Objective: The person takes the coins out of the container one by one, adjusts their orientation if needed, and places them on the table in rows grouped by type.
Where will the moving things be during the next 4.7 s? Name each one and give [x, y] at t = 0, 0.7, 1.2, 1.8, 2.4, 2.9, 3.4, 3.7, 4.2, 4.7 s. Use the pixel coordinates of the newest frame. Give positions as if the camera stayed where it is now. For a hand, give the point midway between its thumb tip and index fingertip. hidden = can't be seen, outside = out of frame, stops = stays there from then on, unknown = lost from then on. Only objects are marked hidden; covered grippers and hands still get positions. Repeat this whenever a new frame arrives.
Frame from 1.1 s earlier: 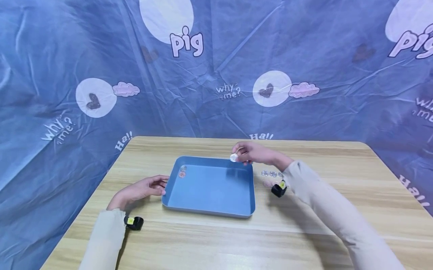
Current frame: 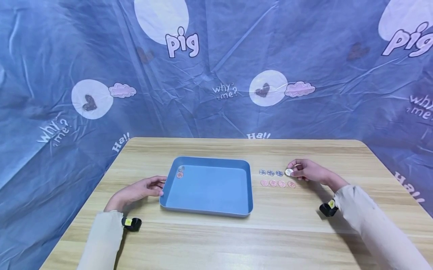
right hand: [295, 174] [294, 176] [295, 176] [293, 157] [256, 150] [212, 152] [189, 166] [184, 173] [180, 173] [180, 172]

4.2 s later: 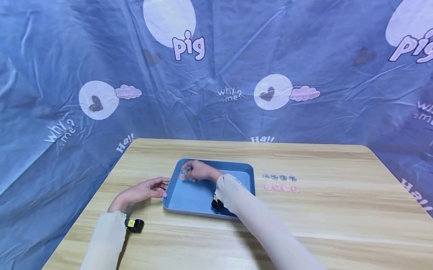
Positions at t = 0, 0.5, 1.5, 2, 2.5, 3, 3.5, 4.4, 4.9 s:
copper coin: [183, 177] [183, 177] [183, 177] [183, 178] [184, 179] [186, 176] [197, 175] [278, 180] [304, 186]
right hand: [184, 175] [183, 174] [184, 178] [185, 179] [186, 181] [188, 176] [199, 175] [282, 183] [309, 188]

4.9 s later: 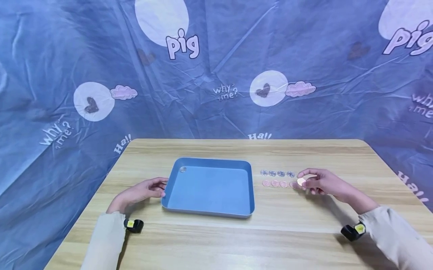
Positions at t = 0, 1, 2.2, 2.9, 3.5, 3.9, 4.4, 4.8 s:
right hand: [306, 184] [307, 187] [288, 165] [228, 152] [198, 156] [191, 161] [188, 169] [187, 171]

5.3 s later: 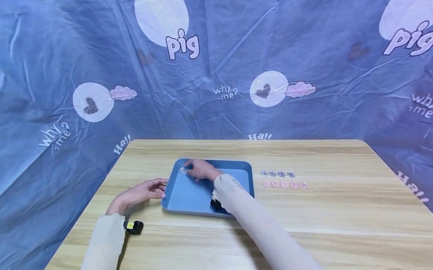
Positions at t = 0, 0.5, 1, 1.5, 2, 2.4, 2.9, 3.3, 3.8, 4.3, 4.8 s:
silver coin: [183, 170] [183, 171] [183, 173] [182, 174] [184, 177] [184, 177] [185, 176] [187, 165] [217, 156] [253, 157] [294, 165]
right hand: [188, 170] [186, 171] [185, 174] [185, 175] [186, 179] [188, 179] [187, 178] [190, 165] [221, 157] [259, 159] [299, 165]

